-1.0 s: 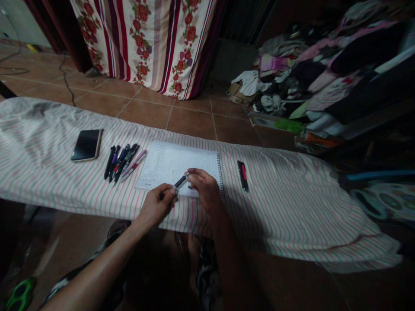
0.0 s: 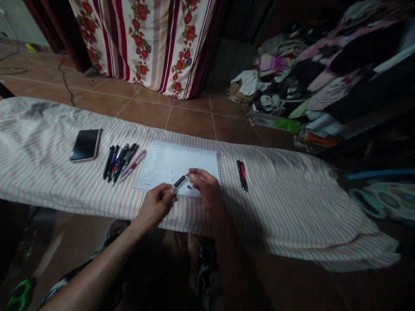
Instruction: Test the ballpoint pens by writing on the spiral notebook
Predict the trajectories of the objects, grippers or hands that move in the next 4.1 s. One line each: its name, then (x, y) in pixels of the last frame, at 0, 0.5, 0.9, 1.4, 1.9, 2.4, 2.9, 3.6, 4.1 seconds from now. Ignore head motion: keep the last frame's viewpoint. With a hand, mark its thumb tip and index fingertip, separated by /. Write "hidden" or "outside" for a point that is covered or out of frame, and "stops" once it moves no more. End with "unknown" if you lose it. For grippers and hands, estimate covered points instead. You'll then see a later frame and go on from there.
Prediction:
small pen tip cone: (189, 187) (189, 187) (189, 187) (189, 187) (190, 187) (194, 180) (196, 175) (193, 177) (191, 180)
right hand: (191, 175)/(189, 171) (188, 176)/(187, 173) (187, 176)/(186, 174) (188, 176)/(186, 172) (190, 183)/(191, 183) (193, 183)/(193, 182) (198, 177)/(197, 173) (196, 178)/(191, 174) (193, 181)/(189, 177)

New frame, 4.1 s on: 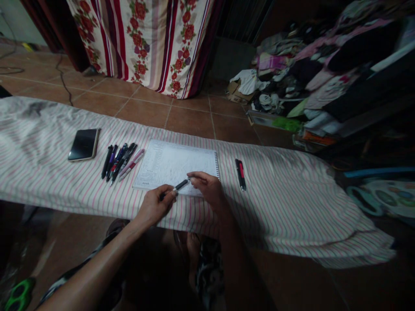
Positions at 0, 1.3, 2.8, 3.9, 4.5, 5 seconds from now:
left hand: (175, 192)/(176, 196) (169, 197)/(171, 193) stops
right hand: (192, 180)/(187, 176) (185, 185)/(191, 196) (186, 179)/(183, 175) (184, 178)/(183, 179) (185, 176)/(189, 187) (185, 177)/(181, 172)

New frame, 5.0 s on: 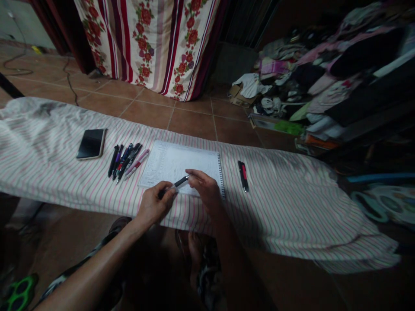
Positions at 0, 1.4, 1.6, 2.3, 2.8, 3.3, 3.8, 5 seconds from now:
right hand: (190, 177)/(186, 172) (189, 176)/(186, 172) (189, 177)/(186, 173) (189, 176)/(190, 180) (190, 175)/(187, 171) (189, 175)/(188, 176) (188, 174)/(189, 178) (188, 175)/(186, 173)

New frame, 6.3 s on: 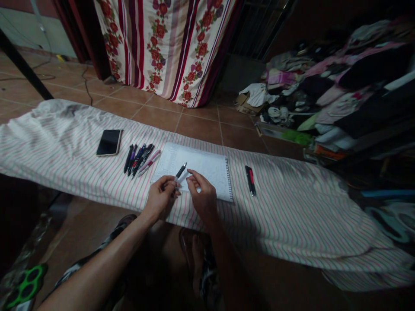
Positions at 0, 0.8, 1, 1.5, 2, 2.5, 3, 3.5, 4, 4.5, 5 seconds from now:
black ballpoint pen with silver tip: (178, 176) (166, 177) (168, 177) (169, 174) (169, 174) (171, 176) (165, 176) (179, 179) (208, 172) (265, 187) (261, 182)
left hand: (178, 182)/(177, 180) (167, 175)/(169, 171) (168, 176)/(170, 173) (171, 176)/(173, 172) (172, 175)/(172, 171) (172, 177)/(173, 172) (166, 177)/(167, 173) (179, 180)/(178, 176) (187, 181)/(192, 179) (188, 191)/(192, 190) (197, 195)/(200, 190)
right hand: (190, 180)/(187, 171) (169, 200)/(167, 184) (172, 198)/(169, 185) (174, 199)/(170, 186) (174, 198)/(171, 186) (172, 201)/(170, 187) (166, 205)/(165, 185) (178, 184)/(183, 174) (212, 174)/(209, 171) (268, 176)/(258, 172) (244, 170)/(245, 173)

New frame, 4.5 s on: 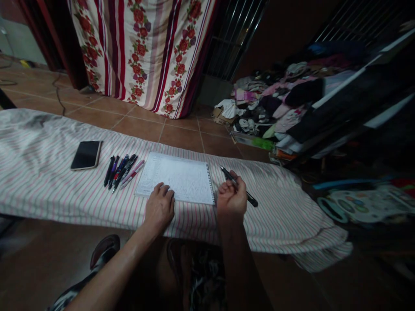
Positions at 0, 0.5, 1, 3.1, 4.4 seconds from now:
black ballpoint pen with silver tip: (239, 187) (236, 183) (226, 172) (249, 167) (234, 184)
left hand: (174, 198)/(177, 197) (182, 201)/(185, 196) (190, 207)/(190, 195) (188, 206)/(188, 194) (186, 205)/(188, 194)
right hand: (239, 176)/(233, 174) (222, 174)/(223, 176) (215, 169)/(212, 172) (234, 170)/(234, 175) (234, 188)/(237, 190)

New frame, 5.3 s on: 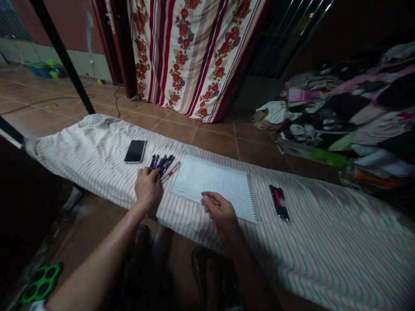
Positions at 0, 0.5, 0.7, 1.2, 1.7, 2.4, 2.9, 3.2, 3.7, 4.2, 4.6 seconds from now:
slim black ballpoint pen: (164, 168) (164, 168) (163, 170) (198, 172) (231, 183) (200, 189) stops
left hand: (158, 175)/(160, 171) (157, 174)/(158, 173) (154, 171)/(154, 170) (186, 183)/(184, 183) (212, 200)/(214, 201) (205, 191)/(205, 187) (212, 194)/(210, 194) (214, 194)/(211, 196) (211, 191)/(209, 191) stops
right hand: (203, 197)/(201, 196) (204, 200)/(202, 201) (204, 200)/(201, 201) (204, 195)/(201, 191) (225, 192)/(219, 189) (224, 198)/(220, 194) (223, 195)/(221, 197) (225, 195)/(224, 197) (227, 193)/(225, 188) (227, 195)/(224, 199) (229, 192)/(223, 198)

